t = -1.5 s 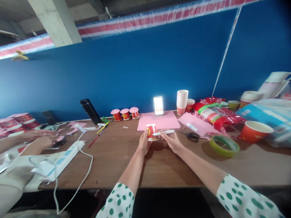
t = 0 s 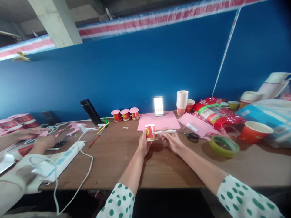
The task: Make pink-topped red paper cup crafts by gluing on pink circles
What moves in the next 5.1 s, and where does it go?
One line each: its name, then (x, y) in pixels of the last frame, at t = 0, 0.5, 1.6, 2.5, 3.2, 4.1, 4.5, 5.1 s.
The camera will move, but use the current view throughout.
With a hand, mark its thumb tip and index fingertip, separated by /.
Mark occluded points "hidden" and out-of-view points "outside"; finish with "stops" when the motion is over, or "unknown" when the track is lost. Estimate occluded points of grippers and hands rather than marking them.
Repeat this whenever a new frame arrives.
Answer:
right hand: (163, 131)/(162, 133) (161, 133)/(161, 134) stops

